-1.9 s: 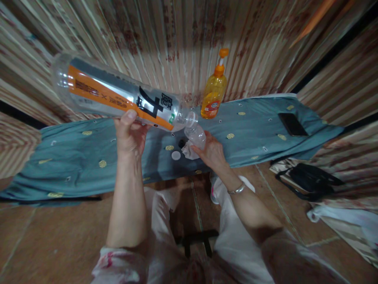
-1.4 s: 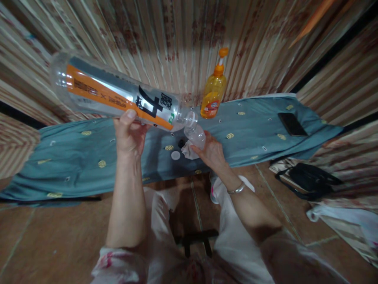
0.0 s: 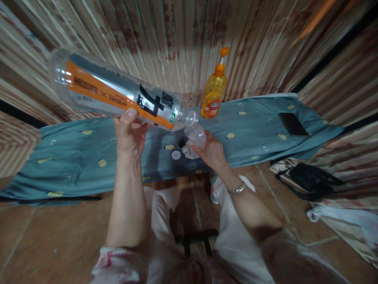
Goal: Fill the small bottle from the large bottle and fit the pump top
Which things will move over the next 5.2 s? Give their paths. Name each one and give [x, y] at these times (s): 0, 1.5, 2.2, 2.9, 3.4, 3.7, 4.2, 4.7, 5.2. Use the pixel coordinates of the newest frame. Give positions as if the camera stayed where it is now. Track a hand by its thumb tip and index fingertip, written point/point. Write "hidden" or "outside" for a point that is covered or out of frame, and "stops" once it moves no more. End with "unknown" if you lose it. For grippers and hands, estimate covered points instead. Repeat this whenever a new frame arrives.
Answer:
left hand: [137, 110]/[131, 103] [137, 111]/[127, 102] [137, 110]/[133, 94] [137, 109]/[128, 98] [138, 109]/[125, 89] [138, 109]/[128, 97] [138, 109]/[132, 97] [139, 109]/[135, 98] [139, 108]/[134, 94]

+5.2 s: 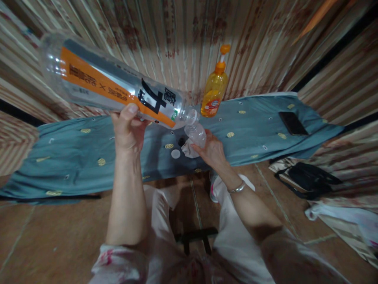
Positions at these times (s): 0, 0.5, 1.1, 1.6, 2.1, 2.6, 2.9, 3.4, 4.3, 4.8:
large clear bottle with orange and silver label: [118, 82] [117, 81] [117, 81] [116, 80] [116, 80] [116, 79] [116, 79] [115, 78] [115, 77] [113, 75]
left hand: [139, 106]/[133, 92] [138, 105]/[131, 88] [138, 106]/[127, 95] [137, 105]/[125, 80] [139, 106]/[123, 84] unknown

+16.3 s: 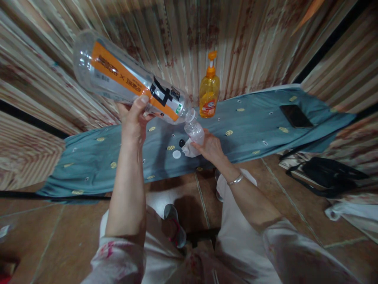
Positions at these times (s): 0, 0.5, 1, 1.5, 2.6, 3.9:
left hand: [148, 97]/[115, 69] [148, 96]/[128, 78] [148, 96]/[126, 74] [146, 96]/[123, 70] [148, 96]/[126, 70] [150, 92]/[129, 69]

